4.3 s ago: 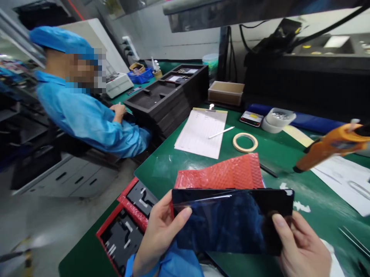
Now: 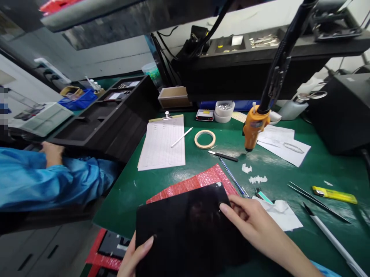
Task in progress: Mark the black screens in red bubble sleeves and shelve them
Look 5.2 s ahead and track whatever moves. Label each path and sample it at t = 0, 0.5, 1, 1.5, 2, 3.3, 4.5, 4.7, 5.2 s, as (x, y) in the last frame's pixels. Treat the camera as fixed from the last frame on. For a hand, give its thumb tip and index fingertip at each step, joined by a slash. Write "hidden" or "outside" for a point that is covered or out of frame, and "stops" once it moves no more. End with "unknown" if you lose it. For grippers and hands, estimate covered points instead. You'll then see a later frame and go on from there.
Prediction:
black glossy screen: (188, 233) (188, 233) (173, 238) (186, 229) (189, 230) stops
blue ballpoint pen: (234, 178) (227, 169) (215, 192) (220, 181) (228, 184) (236, 184) stops
right hand: (220, 202)/(227, 217) (228, 174)/(222, 163) (199, 177)/(215, 172) (203, 169)/(213, 179) (199, 173)/(214, 186) (208, 177)/(221, 186) stops

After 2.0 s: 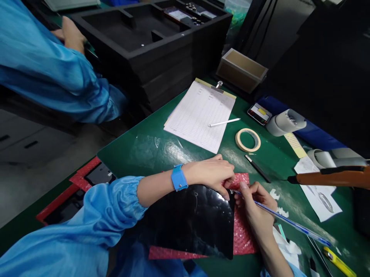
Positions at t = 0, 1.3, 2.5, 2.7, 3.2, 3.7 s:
right hand: (239, 179)/(244, 199) (240, 186)/(251, 203) stops

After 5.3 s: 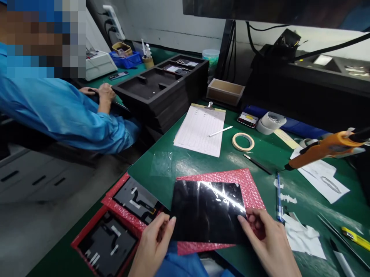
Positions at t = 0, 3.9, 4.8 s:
black glossy screen: (208, 212) outside outside
red bubble sleeve: (246, 196) outside outside
left hand: (171, 218)/(168, 234) (195, 186)/(203, 177) (254, 267)/(268, 268)
right hand: (239, 215)/(243, 215) outside outside

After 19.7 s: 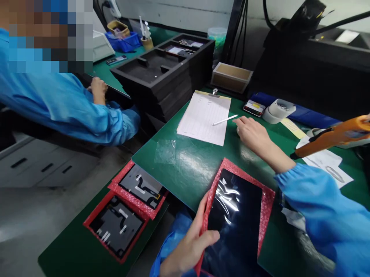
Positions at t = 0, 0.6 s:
black glossy screen: (234, 227) (229, 219)
red bubble sleeve: (215, 196) (261, 202)
white pen: (225, 120) (251, 132)
left hand: (219, 232)/(214, 194) (214, 197)/(225, 189)

